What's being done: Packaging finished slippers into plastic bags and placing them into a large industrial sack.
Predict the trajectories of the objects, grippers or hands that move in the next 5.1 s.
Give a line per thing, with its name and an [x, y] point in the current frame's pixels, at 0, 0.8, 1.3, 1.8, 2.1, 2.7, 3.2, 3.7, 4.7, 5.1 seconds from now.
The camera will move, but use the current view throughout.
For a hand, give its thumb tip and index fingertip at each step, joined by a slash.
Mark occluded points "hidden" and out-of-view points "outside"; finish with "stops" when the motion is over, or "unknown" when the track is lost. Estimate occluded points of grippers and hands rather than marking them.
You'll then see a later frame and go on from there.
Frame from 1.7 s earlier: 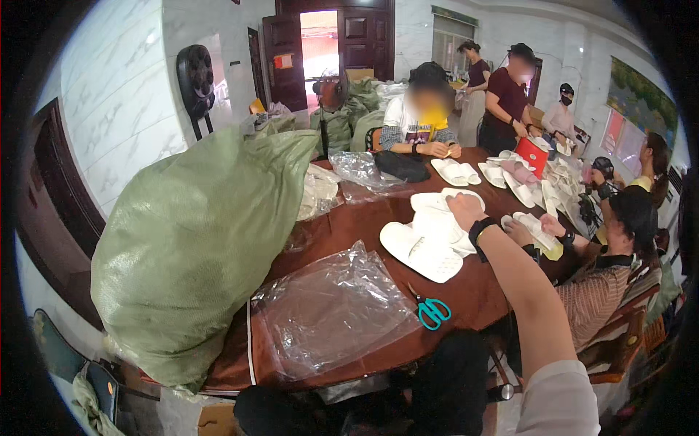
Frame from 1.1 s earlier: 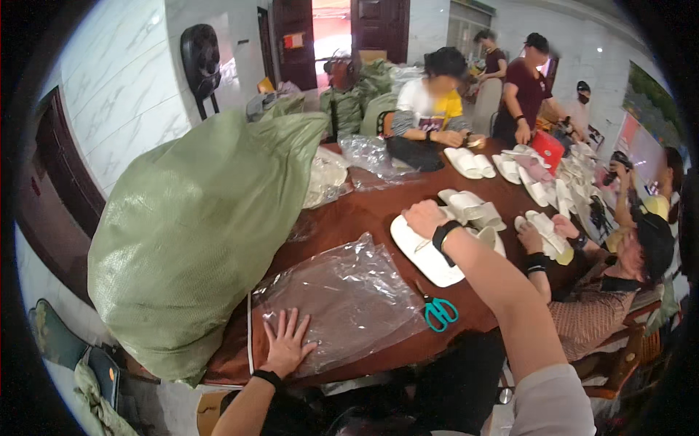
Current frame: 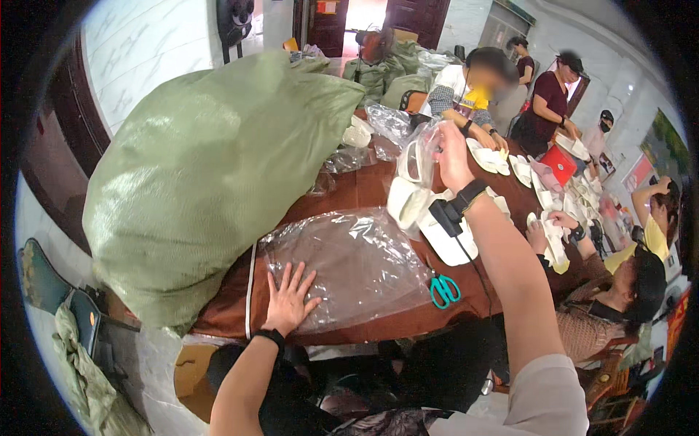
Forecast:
pair of white slippers: [413, 183] [419, 239] [484, 256] [359, 285] [360, 299] [350, 299] [354, 288] [357, 279] [224, 290] [106, 254]
clear plastic bag: [417, 169] [454, 214] [494, 218] [364, 258] [354, 266] [353, 275] [353, 275] [360, 268] [330, 259] [330, 265]
right hand: [442, 126]/[436, 129] [511, 158]/[501, 152] [550, 107]/[530, 102] [410, 200]/[414, 193] [423, 248]/[424, 220] [392, 290]/[383, 277] [396, 249]/[394, 240] [407, 248]/[408, 236] [386, 270]/[384, 252] [382, 269]/[382, 251]

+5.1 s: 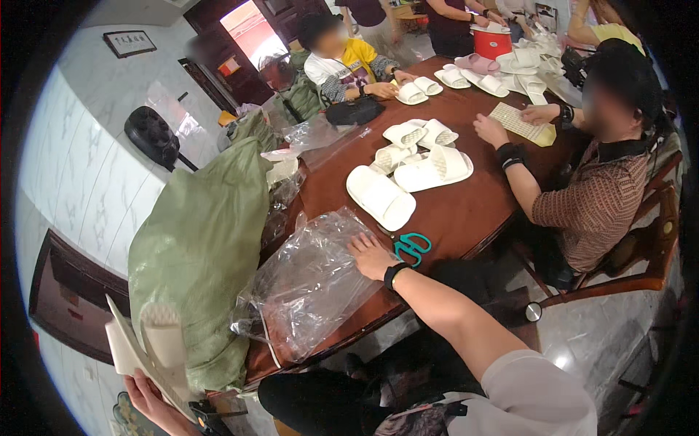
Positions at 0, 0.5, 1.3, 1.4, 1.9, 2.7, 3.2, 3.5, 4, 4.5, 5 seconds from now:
large green woven sack: [199, 256] [199, 256] [199, 256] [199, 256] [199, 256] [203, 274] [196, 277] [197, 279] [181, 294] [195, 286] [203, 283]
pair of white slippers: [151, 351] [341, 195] [326, 172] stops
clear plastic bag: [306, 283] [335, 292] [311, 277] [312, 280] [288, 290] stops
bagged pair of white slippers: hidden hidden hidden hidden hidden hidden [164, 263] [164, 263] [164, 263] [248, 216] [209, 198]
left hand: [136, 370]/[132, 360] [283, 163]/[285, 172] [307, 305]/[291, 282] [310, 302]/[293, 277] [324, 304]/[307, 278] [226, 336]/[223, 326] [184, 273]/[175, 262] [178, 296]/[170, 283] [189, 307]/[176, 291] [199, 311]/[189, 300] [195, 305]/[192, 302]
right hand: [359, 259]/[351, 244] [352, 259]/[343, 242] [360, 249]/[363, 245] [373, 242]/[377, 235] [363, 246]/[354, 227] [259, 226]/[240, 204] [220, 296]/[214, 285] [253, 306]/[250, 300] [201, 286]/[178, 273] [278, 196]/[279, 196] [223, 157]/[209, 145]

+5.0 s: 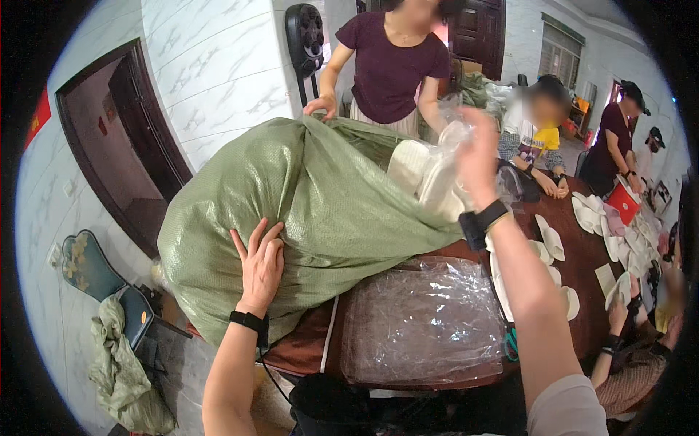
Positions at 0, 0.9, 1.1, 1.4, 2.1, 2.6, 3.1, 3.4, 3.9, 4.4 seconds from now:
large green woven sack: [284, 218] [252, 210] [249, 211] [269, 208] [260, 206] [274, 182] [350, 101] [367, 121] [255, 189] [255, 189]
bagged pair of white slippers: [442, 174] [425, 206] [425, 206] [425, 206] [425, 206] [425, 206] hidden hidden hidden hidden
left hand: [279, 249]/[281, 244] [265, 195]/[259, 198] [271, 217]/[268, 218] [266, 234]/[260, 236] [268, 216]/[265, 223] [272, 220]/[264, 205] [293, 169]/[295, 137] [333, 226]/[317, 195] [390, 312]/[385, 292] [354, 287]/[350, 268]
right hand: [463, 142]/[465, 119] [296, 231]/[291, 228] [319, 209]/[320, 185] [334, 219]/[310, 186] [352, 233]/[340, 219] [360, 240]/[347, 228] [481, 208]/[482, 193] [462, 245]/[455, 234] [445, 262]/[451, 247] [414, 320]/[420, 301]

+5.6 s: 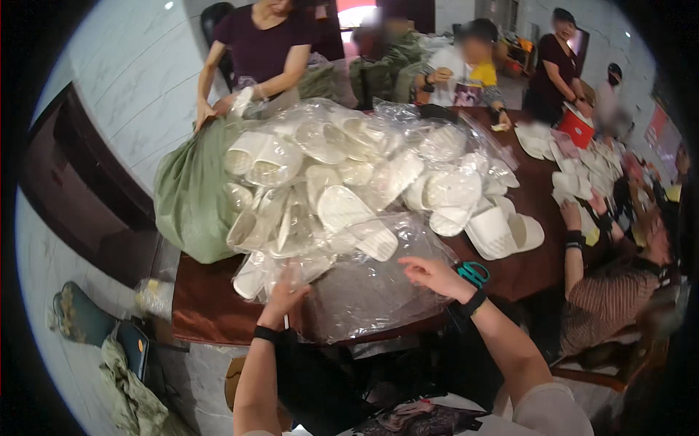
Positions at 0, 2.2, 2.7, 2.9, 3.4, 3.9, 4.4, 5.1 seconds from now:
white slipper: [448, 187] [448, 191] [413, 197] [397, 266] [397, 266] [397, 266] [414, 254] [289, 286]
white slipper: [453, 214] [461, 214] [455, 237] [397, 320] [397, 320] [403, 312] [423, 295] [298, 314]
clear plastic bag: [450, 196] [454, 197] [425, 191] [397, 268] [388, 278] [382, 276] [395, 271] [382, 277]
left hand: [308, 285]/[299, 267] [343, 313]/[348, 303] [332, 292]/[332, 282] [303, 284]/[305, 275] [324, 315]/[322, 313] [362, 311]/[369, 297] [389, 285]/[394, 271] [238, 304]/[255, 294]
right hand: [411, 276]/[403, 265] [486, 180]/[486, 177] [437, 136]/[429, 132] [401, 227]/[396, 198] [424, 279]/[431, 257] [428, 273]/[428, 255] [429, 276]/[428, 259] [415, 278]/[417, 260]

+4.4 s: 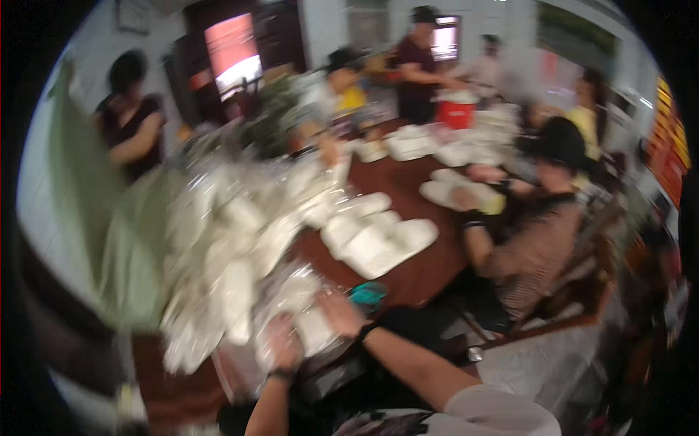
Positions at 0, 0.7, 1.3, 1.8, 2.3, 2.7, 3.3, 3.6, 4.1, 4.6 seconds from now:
teal-handled scissors: [366, 294] [366, 294] [366, 294] [363, 293] [370, 293] [338, 335] [319, 325] [364, 290] [374, 290] [369, 294]
white slipper: [289, 300] [202, 359] [277, 315] [278, 317] [271, 325] [271, 321] [261, 339] stops
white slipper: [309, 332] [218, 380] [305, 341] [313, 344] stops
clear plastic bag: [297, 316] [291, 325] [305, 330] stops
left hand: [296, 330]/[296, 316] [179, 386]/[189, 374] [282, 339]/[282, 329] [294, 344]/[289, 326] [291, 344]/[289, 339] [280, 331]/[278, 329] [261, 334]/[261, 333] [176, 413]/[180, 414] outside [217, 374]/[211, 363]
right hand: [329, 309]/[322, 295] [317, 315]/[313, 300] [327, 311]/[318, 295] [369, 287]/[367, 282] [371, 290]/[368, 273] [347, 337]/[332, 310] [332, 327]/[315, 308] [364, 283]/[357, 268] [368, 281]/[366, 271] [337, 316]/[333, 306]

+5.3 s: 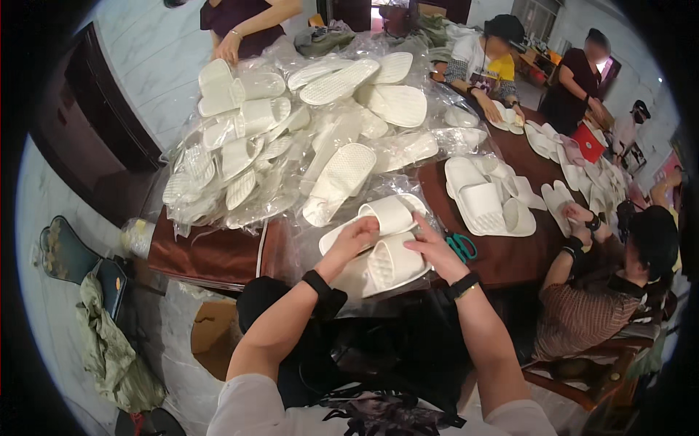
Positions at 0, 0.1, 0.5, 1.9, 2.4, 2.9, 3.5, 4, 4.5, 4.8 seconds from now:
white slipper: [377, 219] [377, 221] [355, 249] [371, 246] [497, 170] [519, 195] [508, 201] stops
white slipper: [384, 267] [387, 268] [447, 216] [399, 250] [514, 186] [528, 207] [520, 218] stops
clear plastic bag: [366, 251] [366, 251] [366, 251] [366, 251] [366, 251] [386, 242] [374, 241] [377, 238] [362, 254] [362, 254]
bagged pair of white slippers: [340, 182] [340, 182] [340, 182] [340, 182] [340, 182] [340, 182] [340, 182] [340, 182] [340, 182] [357, 173]
left hand: [376, 236]/[376, 228] [373, 229]/[374, 223] [348, 227]/[354, 228] [351, 209]/[363, 197] [356, 223]/[352, 210] [350, 221]/[335, 200] [333, 218]/[330, 216] [342, 263]/[341, 235] [348, 262]/[346, 234] [352, 260]/[351, 232]
right hand: [406, 245]/[413, 214] [409, 245]/[415, 210] [497, 212]/[492, 203] [432, 226]/[425, 220] [540, 189]/[536, 177] [540, 223]/[547, 209] [427, 221]/[433, 215] [442, 211]/[447, 208] [373, 146]/[387, 129] [365, 126]/[380, 118]

